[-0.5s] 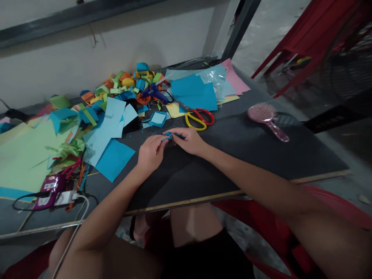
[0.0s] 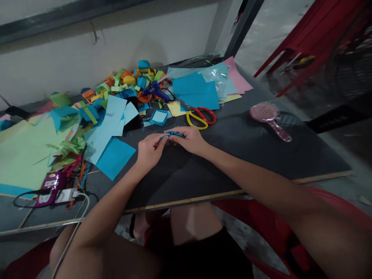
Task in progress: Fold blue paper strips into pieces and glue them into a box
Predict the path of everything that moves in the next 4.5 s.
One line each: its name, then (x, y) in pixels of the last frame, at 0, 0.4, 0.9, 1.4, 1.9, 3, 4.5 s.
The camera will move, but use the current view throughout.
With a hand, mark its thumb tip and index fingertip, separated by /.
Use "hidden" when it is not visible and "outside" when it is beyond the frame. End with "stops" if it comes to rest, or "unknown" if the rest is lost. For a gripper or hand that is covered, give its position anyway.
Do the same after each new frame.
right hand: (168, 138)/(163, 133) (168, 139)/(163, 135) (169, 139)/(164, 135) (170, 140)/(164, 138) (167, 141)/(164, 141) (167, 143)/(168, 144) (166, 144)/(168, 147)

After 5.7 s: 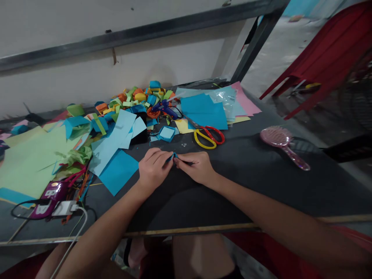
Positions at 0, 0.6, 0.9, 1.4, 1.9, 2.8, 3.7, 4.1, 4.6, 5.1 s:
left hand: (171, 158)/(174, 155) (172, 155)/(175, 152) (170, 153)/(171, 147) (168, 155)/(170, 156) (171, 156)/(171, 160) (172, 154)/(173, 152) (171, 156)/(172, 156) (171, 155)/(172, 154) (171, 153)/(171, 155) (174, 155)/(175, 154)

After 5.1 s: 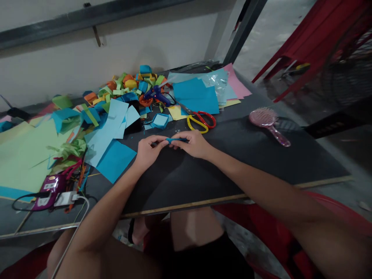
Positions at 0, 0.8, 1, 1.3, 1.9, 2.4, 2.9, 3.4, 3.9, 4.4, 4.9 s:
folded blue paper strip: (173, 140) (167, 134) (166, 132) (170, 133) (167, 134) (164, 135) (166, 132) (164, 133) (170, 131) (173, 135) (177, 140)
left hand: (167, 142)/(168, 140) (162, 136)/(160, 137) (164, 141)/(161, 140) (165, 143)/(166, 145) (168, 144)/(168, 153) (168, 144)/(170, 151) (168, 142)/(171, 149) (165, 143)/(169, 149) (165, 141)/(168, 147) (163, 143)/(164, 144) (169, 146)/(165, 150)
right hand: (170, 143)/(169, 145) (177, 134)/(171, 134) (170, 140)/(167, 139) (170, 140)/(170, 141) (171, 141)/(168, 143) (170, 141)/(167, 142) (173, 142)/(165, 142) (172, 142)/(163, 143) (167, 139)/(168, 140) (168, 142)/(168, 142) (170, 150)/(170, 148)

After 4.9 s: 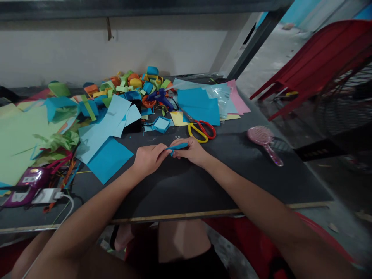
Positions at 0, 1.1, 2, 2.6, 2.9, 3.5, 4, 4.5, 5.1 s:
folded blue paper strip: (178, 146) (179, 148) (175, 145) (175, 145) (175, 145) (177, 147) (176, 149) (172, 144) (167, 138)
left hand: (169, 151)/(164, 155) (168, 155)/(166, 160) (166, 154)/(165, 155) (166, 151)/(164, 152) (166, 151)/(166, 150) (164, 150)/(166, 153) (164, 148)/(168, 148) (161, 144)/(164, 144) (156, 140)/(158, 140)
right hand: (170, 156)/(170, 154) (170, 156)/(171, 154) (167, 151)/(168, 149) (167, 150)/(167, 149) (167, 150)/(167, 149) (168, 152)/(168, 150) (167, 153)/(169, 150) (163, 150)/(166, 149) (161, 144)/(162, 137)

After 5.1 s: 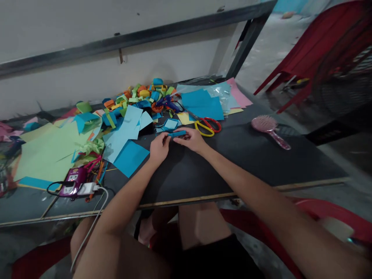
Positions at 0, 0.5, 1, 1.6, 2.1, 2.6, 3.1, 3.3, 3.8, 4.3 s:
left hand: (168, 137)/(170, 137) (170, 138)/(172, 137) (171, 138)/(172, 138) (173, 139)/(175, 133) (171, 137)/(173, 134) (173, 138)/(175, 132) (170, 137)/(170, 130) stops
right hand: (173, 139)/(173, 134) (174, 137)/(175, 138) (174, 135)/(176, 136) (178, 133)/(179, 135) (176, 137)/(176, 138) (177, 138)/(175, 139) (175, 137)/(169, 136) (174, 138)/(170, 138) (174, 136)/(175, 135) (176, 135)/(175, 135)

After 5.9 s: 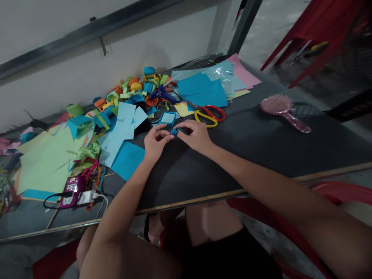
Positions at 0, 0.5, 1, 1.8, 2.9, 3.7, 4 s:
left hand: (173, 135)/(168, 128) (172, 133)/(172, 131) (171, 132)/(172, 135) (175, 138)/(173, 141) (174, 137)/(170, 138) (175, 135)/(172, 131) (174, 135)/(174, 130)
right hand: (178, 131)/(174, 131) (177, 131)/(173, 130) (173, 134)/(173, 134) (174, 137)/(175, 137) (173, 139)/(170, 135) (174, 135)/(172, 134) (173, 133)/(174, 133)

